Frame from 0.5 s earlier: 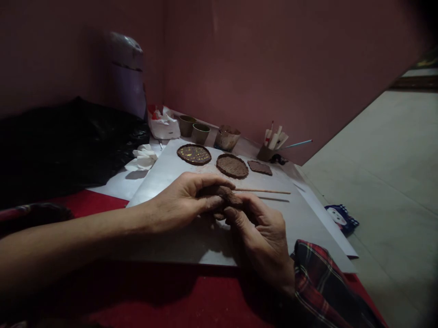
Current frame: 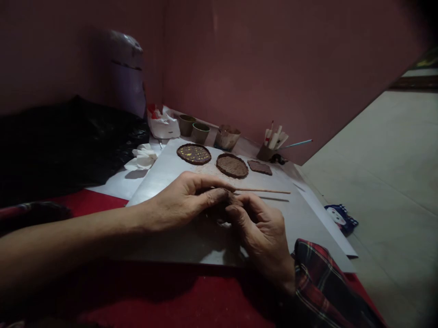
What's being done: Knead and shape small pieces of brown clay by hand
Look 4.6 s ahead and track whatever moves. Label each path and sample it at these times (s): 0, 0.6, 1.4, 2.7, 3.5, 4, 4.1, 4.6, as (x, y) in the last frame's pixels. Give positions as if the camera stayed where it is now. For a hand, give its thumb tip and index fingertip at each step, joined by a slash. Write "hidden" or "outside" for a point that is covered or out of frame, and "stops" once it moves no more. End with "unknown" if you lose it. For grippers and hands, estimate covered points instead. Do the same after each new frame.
lump of brown clay: (221, 202) (222, 201) (217, 186) (224, 197) (223, 205) (218, 192) stops
left hand: (231, 192)/(240, 190) (232, 196)/(241, 197) (228, 190)/(236, 177) (237, 214)/(230, 195) (234, 208)/(225, 201) (231, 198)/(232, 181) (232, 197)/(233, 177) (229, 186)/(233, 186)
right hand: (228, 205)/(227, 210) (229, 204)/(223, 207) (232, 185)/(223, 186) (233, 195)/(225, 192) (220, 222)/(216, 203) (224, 207)/(221, 192) (228, 202)/(223, 190) (244, 193)/(229, 191)

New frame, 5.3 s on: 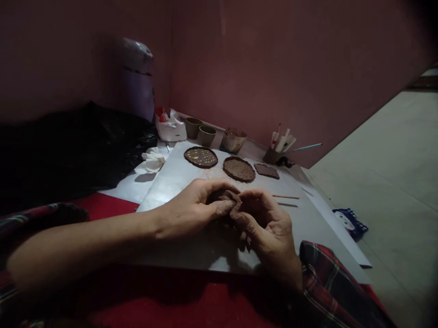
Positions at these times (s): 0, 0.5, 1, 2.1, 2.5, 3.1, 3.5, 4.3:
left hand: (238, 205)/(250, 199) (253, 206)/(244, 200) (246, 199)/(244, 199) (244, 198)/(248, 202) (246, 199)/(256, 203) (254, 221)/(257, 210) (251, 216)/(259, 202) (247, 211)/(249, 191)
right hand: (233, 212)/(239, 203) (249, 208)/(235, 198) (243, 216)/(239, 193) (232, 223)/(245, 193) (232, 222)/(241, 193) (243, 223)/(244, 194) (238, 224)/(247, 191) (236, 221)/(241, 193)

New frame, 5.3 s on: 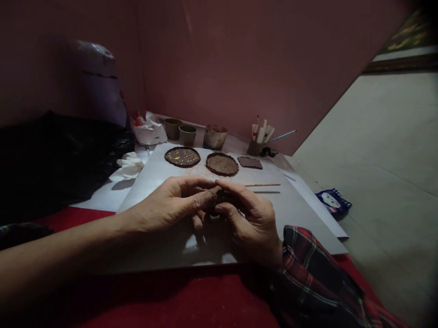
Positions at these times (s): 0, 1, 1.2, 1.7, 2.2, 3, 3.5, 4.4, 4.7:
lump of brown clay: (213, 200) (209, 202) (210, 201) (208, 200) (206, 200) (206, 207) (204, 205) (208, 201) (208, 201)
left hand: (221, 193)/(229, 189) (218, 200)/(224, 203) (219, 197)/(224, 202) (225, 202)/(228, 200) (222, 203)/(227, 198) (219, 193)/(226, 196) (220, 203)/(218, 206) (221, 199)/(229, 192) (219, 201)/(228, 194)
right hand: (220, 204)/(216, 183) (212, 213)/(209, 188) (212, 212)/(211, 188) (216, 208)/(212, 186) (210, 216)/(208, 187) (214, 213)/(213, 186) (210, 217)/(208, 193) (220, 203)/(211, 186) (222, 203)/(212, 188)

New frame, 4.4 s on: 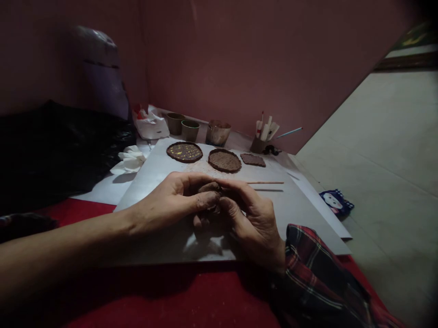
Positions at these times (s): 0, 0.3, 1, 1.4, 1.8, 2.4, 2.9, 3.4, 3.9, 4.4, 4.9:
lump of brown clay: (210, 197) (210, 196) (212, 196) (210, 196) (211, 195) (209, 196) (209, 196) (209, 197) (209, 197) (208, 195) (210, 181)
left hand: (224, 194)/(232, 188) (222, 196)/(231, 190) (223, 216)/(238, 191) (223, 204)/(231, 193) (224, 203)/(233, 190) (221, 215)/(229, 188) (218, 216)/(231, 187) (219, 215)/(231, 187) (222, 214)/(232, 187) (221, 213)/(231, 187) (222, 199)/(221, 166)
right hand: (223, 199)/(214, 181) (225, 199)/(214, 183) (224, 196)/(217, 183) (222, 200)/(216, 184) (223, 199)/(216, 183) (223, 198)/(217, 184) (222, 198)/(221, 182) (221, 200)/(219, 184) (225, 198)/(222, 183) (235, 193)/(225, 181) (225, 196)/(218, 185)

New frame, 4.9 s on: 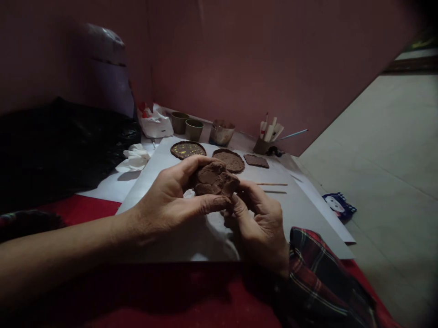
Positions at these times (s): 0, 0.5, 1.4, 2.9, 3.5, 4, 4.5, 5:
lump of brown clay: (216, 181) (216, 179) (217, 182) (216, 209) (211, 189) (209, 181) (212, 180) (215, 179)
left hand: (229, 200)/(228, 167) (232, 206)/(230, 163) (232, 210)/(231, 166) (228, 232)/(236, 214) (220, 182)/(224, 181) (207, 169)/(218, 164) (216, 174)/(227, 167) (214, 173)/(230, 159)
right hand: (230, 196)/(223, 186) (221, 213)/(213, 211) (220, 203)/(222, 208) (229, 202)/(220, 184) (254, 185)/(231, 191) (245, 191)/(224, 196) (237, 195)/(221, 198) (222, 207)/(214, 211)

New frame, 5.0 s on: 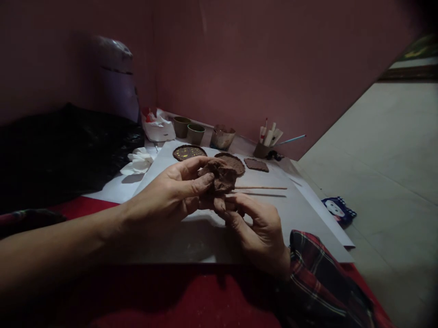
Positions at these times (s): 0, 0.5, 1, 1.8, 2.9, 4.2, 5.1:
lump of brown clay: (218, 182) (215, 183) (214, 183) (217, 187) (214, 183) (217, 195) (213, 197)
left hand: (217, 176)/(232, 163) (216, 177)/(228, 165) (214, 178)/(222, 166) (218, 183)/(226, 172) (216, 181)/(223, 169) (226, 205)/(242, 180) (200, 184)/(224, 165)
right hand: (224, 210)/(216, 213) (222, 207)/(222, 207) (224, 206)/(219, 205) (230, 203)/(227, 201) (220, 206)/(219, 207) (228, 199)/(231, 181) (229, 205)/(225, 204)

